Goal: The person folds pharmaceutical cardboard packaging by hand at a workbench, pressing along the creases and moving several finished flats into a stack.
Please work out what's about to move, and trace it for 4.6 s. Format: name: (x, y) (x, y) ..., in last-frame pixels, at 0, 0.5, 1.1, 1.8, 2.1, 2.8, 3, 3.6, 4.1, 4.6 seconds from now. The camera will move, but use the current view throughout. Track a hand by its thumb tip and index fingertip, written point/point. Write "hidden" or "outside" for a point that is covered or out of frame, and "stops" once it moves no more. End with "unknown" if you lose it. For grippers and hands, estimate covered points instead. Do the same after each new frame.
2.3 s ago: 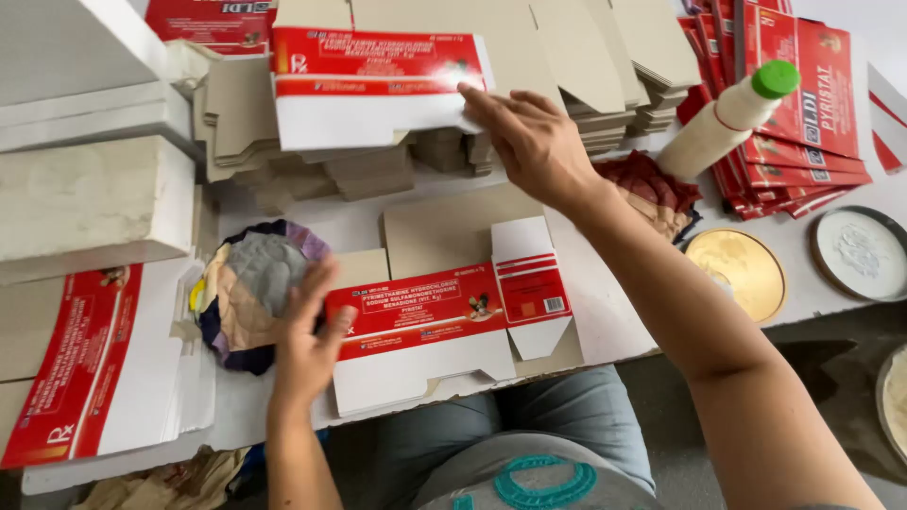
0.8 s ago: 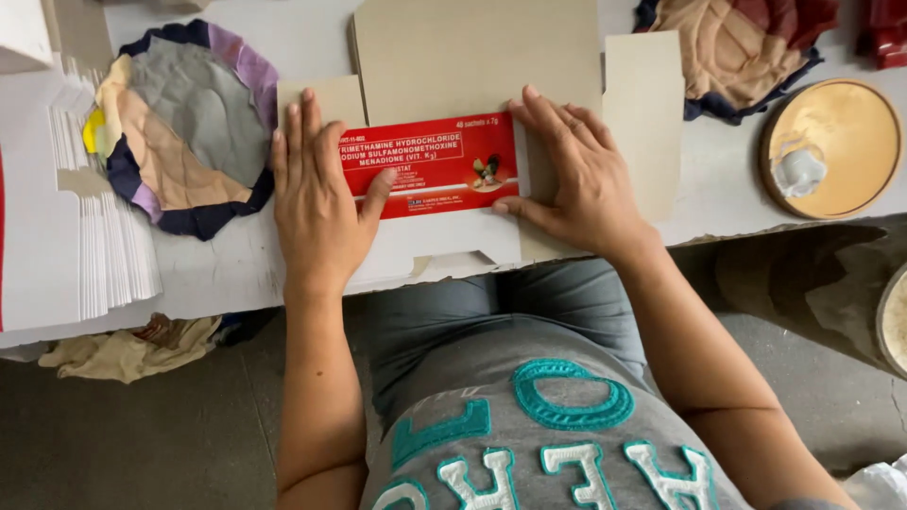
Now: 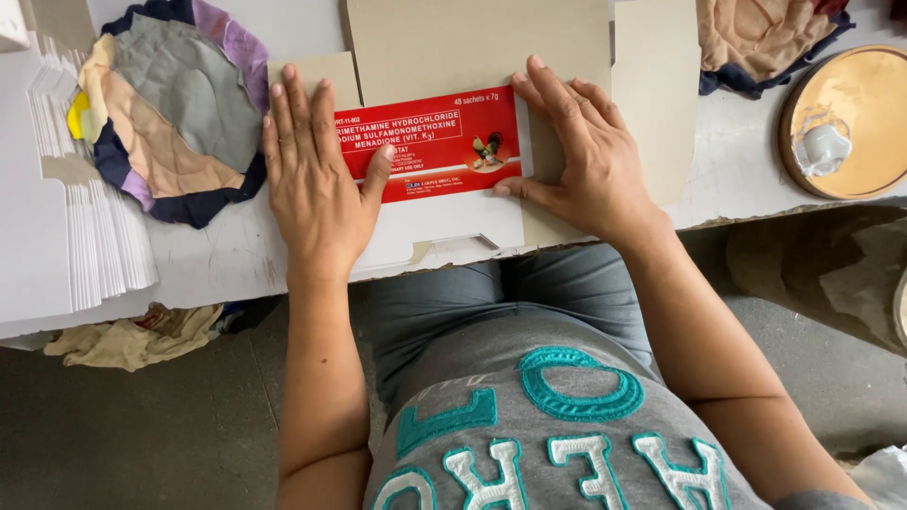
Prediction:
red and white medicine carton flat: (479, 111) (475, 120) (466, 117) (470, 125) (468, 122) (462, 121) (440, 135) (450, 135) (444, 148) (452, 140)
left hand: (397, 147)/(321, 82) (489, 108)/(461, 76) (493, 110)/(475, 99) (494, 112)/(474, 102) (498, 111)/(472, 102) (477, 110)/(461, 101) (477, 113)/(464, 108) (493, 122)/(482, 99) (537, 177)/(524, 102) (392, 149)/(389, 111)
right hand: (496, 203)/(541, 64) (499, 197)/(534, 75) (503, 164)/(513, 94) (517, 252)/(521, 191) (519, 252)/(520, 192) (674, 174)/(734, 100) (548, 169)/(583, 79) (530, 167)/(552, 84) (560, 151)/(557, 82) (522, 182)/(561, 82)

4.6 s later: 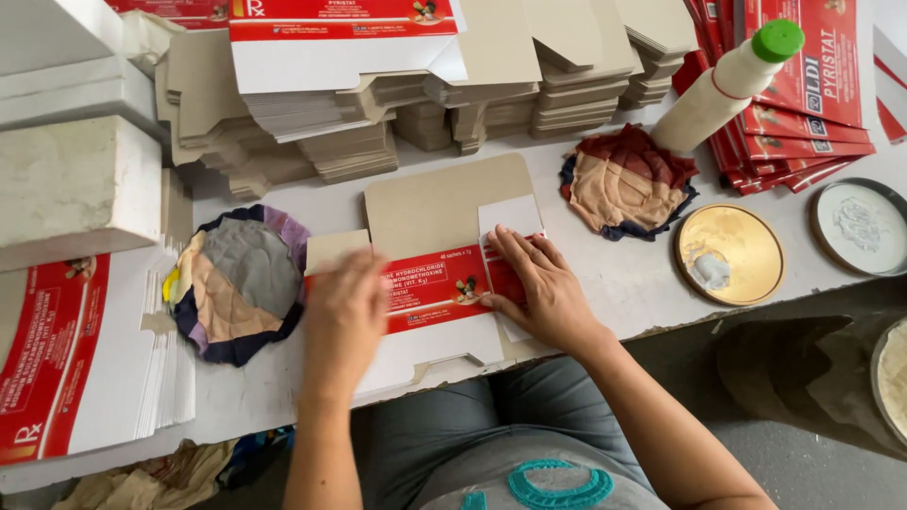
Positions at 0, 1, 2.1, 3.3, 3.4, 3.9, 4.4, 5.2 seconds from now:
left hand: (385, 286)/(383, 261) (355, 277)/(328, 240) (367, 277)/(331, 238) (375, 280)/(335, 241) (374, 280)/(335, 239) (376, 279)/(339, 270) (377, 279)/(340, 270) (396, 290)/(340, 269)
right hand: (483, 301)/(497, 232) (483, 299)/(497, 229) (502, 274)/(492, 231) (473, 317)/(493, 231) (474, 324)/(493, 235) (477, 309)/(492, 232) (475, 310)/(492, 232) (467, 330)/(494, 226)

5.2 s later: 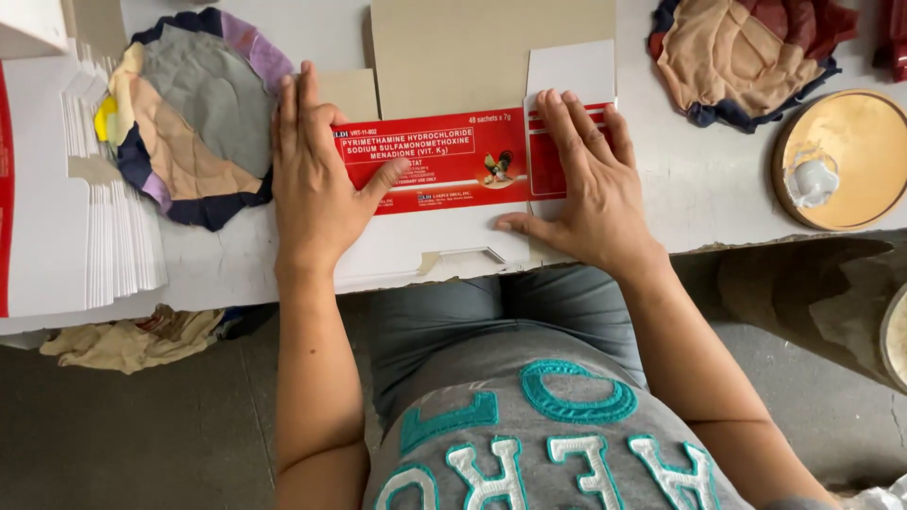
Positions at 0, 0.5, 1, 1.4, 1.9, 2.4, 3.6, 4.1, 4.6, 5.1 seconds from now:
red and white medicine carton flat: (453, 139) (449, 137) (448, 160) (478, 154) (478, 146) hidden hidden hidden hidden hidden
red and white medicine carton flat: outside outside outside outside outside (498, 138) (468, 135) (475, 133) (474, 130) (482, 133)
left hand: (412, 164)/(341, 124) (410, 171)/(339, 124) (536, 194)/(532, 115) (561, 196)/(554, 110) (564, 185)/(552, 96) (396, 191)/(408, 137) (415, 190)/(379, 108) (433, 199)/(398, 112) (440, 221)/(409, 117) (399, 162)/(326, 86)
right hand: (495, 228)/(561, 94) (489, 243)/(549, 102) (554, 176)/(562, 104) outside outside (535, 259)/(524, 209) (499, 239)/(535, 99) (499, 229)/(549, 82) (500, 241)/(533, 94) (505, 230)/(533, 97)

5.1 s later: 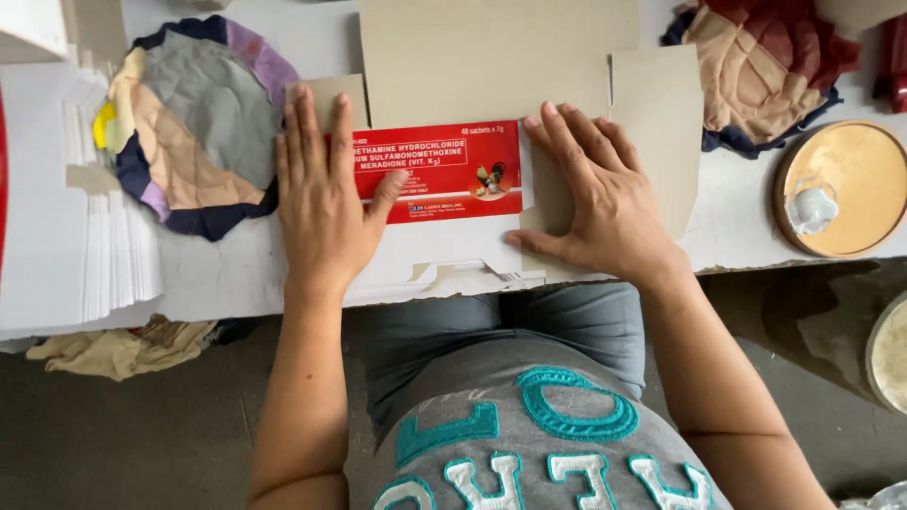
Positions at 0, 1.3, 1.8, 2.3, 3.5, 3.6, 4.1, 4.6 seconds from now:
left hand: (405, 169)/(333, 91) (509, 130)/(494, 102) (505, 139)/(493, 112) (506, 137)/(491, 109) (497, 132)/(483, 115) stops
right hand: (510, 239)/(542, 108) (766, 237)/(809, 221) (557, 175)/(535, 135) (544, 170)/(520, 135) (565, 226)/(559, 183) (563, 227)/(562, 184) (559, 228)/(566, 181) (684, 183)/(752, 114)

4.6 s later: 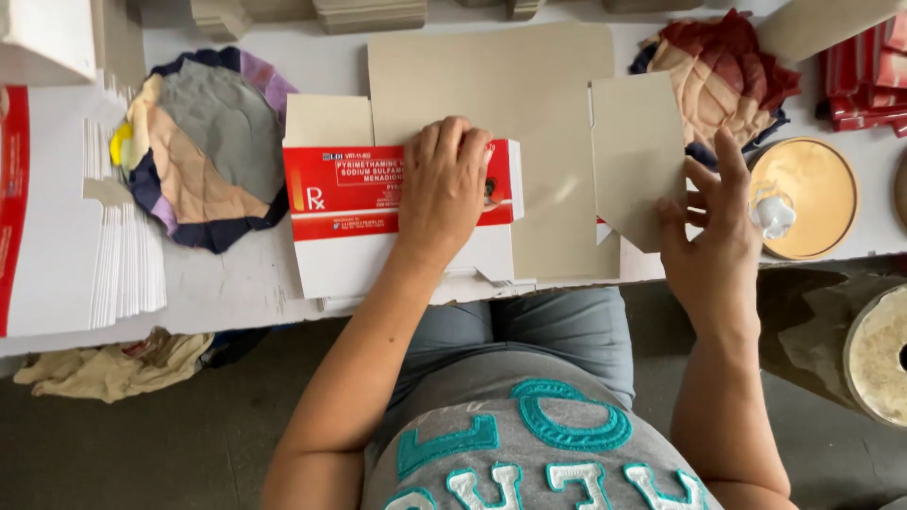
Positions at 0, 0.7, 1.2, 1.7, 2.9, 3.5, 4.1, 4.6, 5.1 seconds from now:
red and white medicine carton flat: (482, 159) (457, 168) (465, 166) (466, 172) hidden hidden hidden hidden hidden
red and white medicine carton flat: hidden hidden outside outside (491, 174) (480, 157) (485, 157) (465, 168) (479, 165)
left hand: (493, 157)/(485, 140) (495, 159)/(493, 141) (535, 269)/(523, 203) (523, 226)/(509, 138) (388, 127)/(380, 77) (393, 173)/(344, 119) (413, 197)/(365, 124) (443, 168)/(450, 122) (491, 150)/(481, 133)
right hand: (671, 202)/(730, 141) (540, 189)/(526, 123) (545, 185)/(557, 119) (539, 181)/(550, 100) (522, 228)/(538, 155) (498, 232)/(532, 147) (492, 268)/(542, 142) (472, 270)/(520, 153) (752, 251)/(809, 215)

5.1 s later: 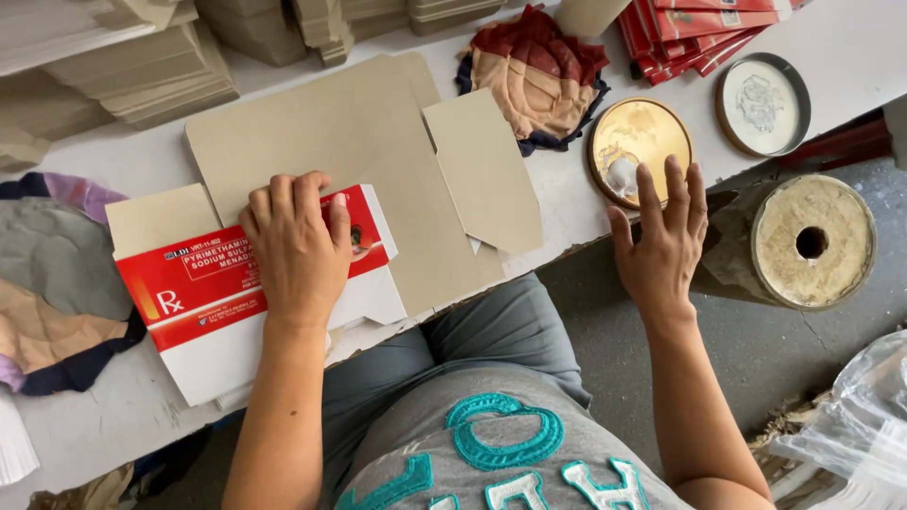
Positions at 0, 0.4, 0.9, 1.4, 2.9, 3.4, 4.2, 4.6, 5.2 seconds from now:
red and white medicine carton flat: (333, 215) (339, 213) (353, 220) (326, 223) (324, 226) (322, 226) (300, 225) (302, 221) (308, 220)
left hand: (340, 197)/(324, 184) (349, 193)/(333, 183) (368, 203)/(353, 191) (351, 205)/(338, 192) (347, 205)/(335, 194) (344, 205)/(333, 195) (338, 207)/(332, 197) (354, 202)/(330, 187) (360, 200)/(334, 185)
right hand: (614, 209)/(643, 165) (613, 211)/(634, 178) (564, 212)/(586, 189) (395, 219)/(362, 193) (395, 221)/(361, 183) (465, 189)/(473, 144) (389, 227)/(370, 171) (365, 283)/(375, 164) (364, 272)/(374, 166)

